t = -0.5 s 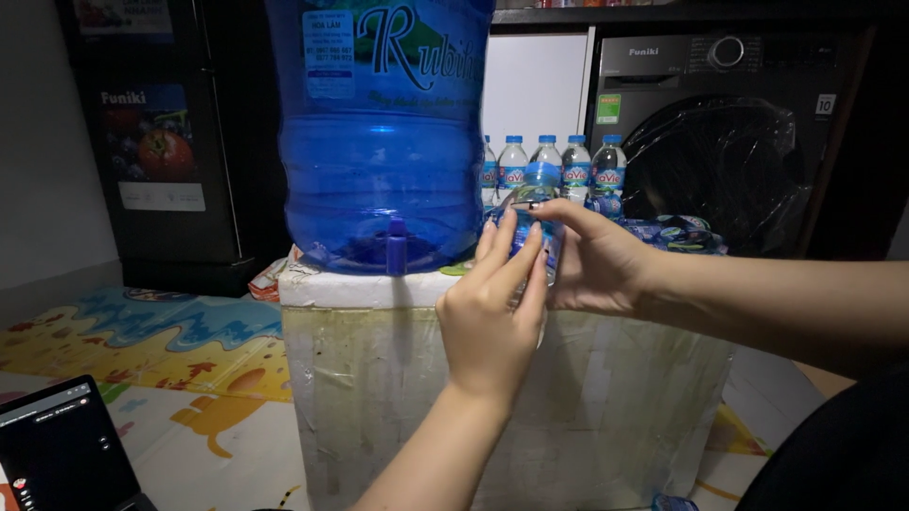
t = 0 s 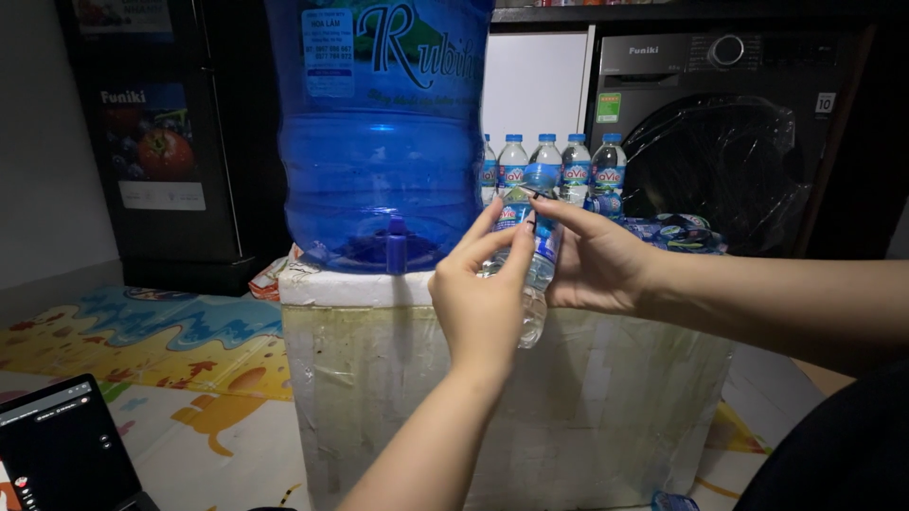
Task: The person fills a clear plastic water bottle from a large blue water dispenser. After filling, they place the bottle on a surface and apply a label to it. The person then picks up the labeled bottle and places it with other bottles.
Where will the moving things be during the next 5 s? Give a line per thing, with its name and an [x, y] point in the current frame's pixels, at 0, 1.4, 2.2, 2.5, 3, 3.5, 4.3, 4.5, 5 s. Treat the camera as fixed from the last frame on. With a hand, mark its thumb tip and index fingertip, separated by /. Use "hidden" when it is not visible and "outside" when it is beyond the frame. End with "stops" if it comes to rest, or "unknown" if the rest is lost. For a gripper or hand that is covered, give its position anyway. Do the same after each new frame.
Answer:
clear LaVie water bottle with blue cap: [525, 258] [527, 265] [528, 273] [527, 278] [531, 278] [542, 249] [563, 195] [584, 181] [589, 128]
left hand: [529, 235]/[529, 223] [528, 247]/[493, 226] [536, 259]/[469, 227] [546, 276]/[494, 236] [534, 282]/[482, 241] [543, 266]/[491, 245] [570, 263]/[494, 217] [609, 265]/[521, 232] [611, 211]/[542, 172]
right hand: [531, 202]/[499, 227] [517, 218]/[501, 232] [516, 225]/[502, 236] [513, 212]/[503, 230] [511, 230]/[493, 242] [549, 196]/[519, 213] [542, 207]/[534, 196] [567, 184]/[553, 185] [598, 171]/[605, 184]

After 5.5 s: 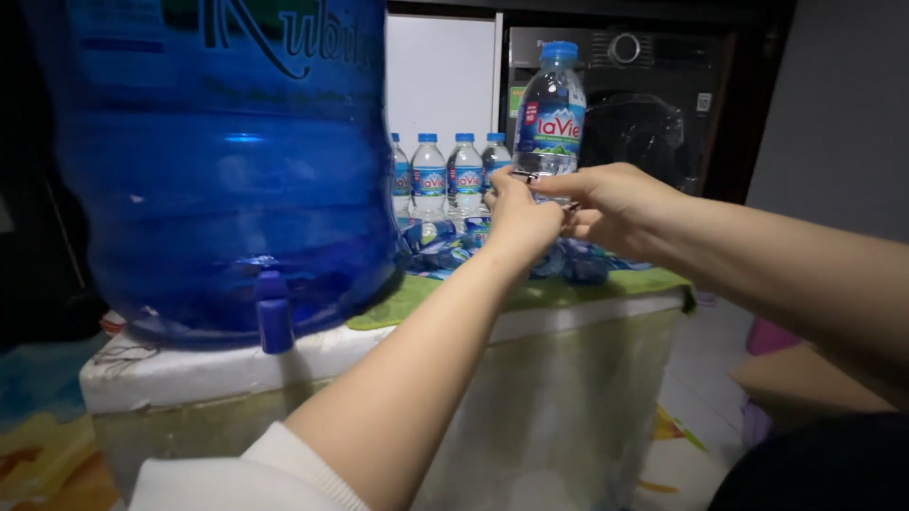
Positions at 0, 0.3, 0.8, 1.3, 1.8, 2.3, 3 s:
clear LaVie water bottle with blue cap: [550, 133] [496, 122] [442, 143] [420, 162] [408, 185] stops
left hand: [555, 221]/[511, 175] [512, 202]/[451, 152] [464, 223]/[427, 208] [470, 234]/[461, 233] [480, 226]/[460, 233] [477, 225]/[455, 234] [521, 150]/[502, 167]
right hand: [528, 183]/[565, 180] [483, 154]/[497, 158] [439, 173]/[458, 167] [411, 193]/[428, 182] [402, 220]/[413, 213] [400, 223]/[417, 211] [517, 157]/[518, 153]

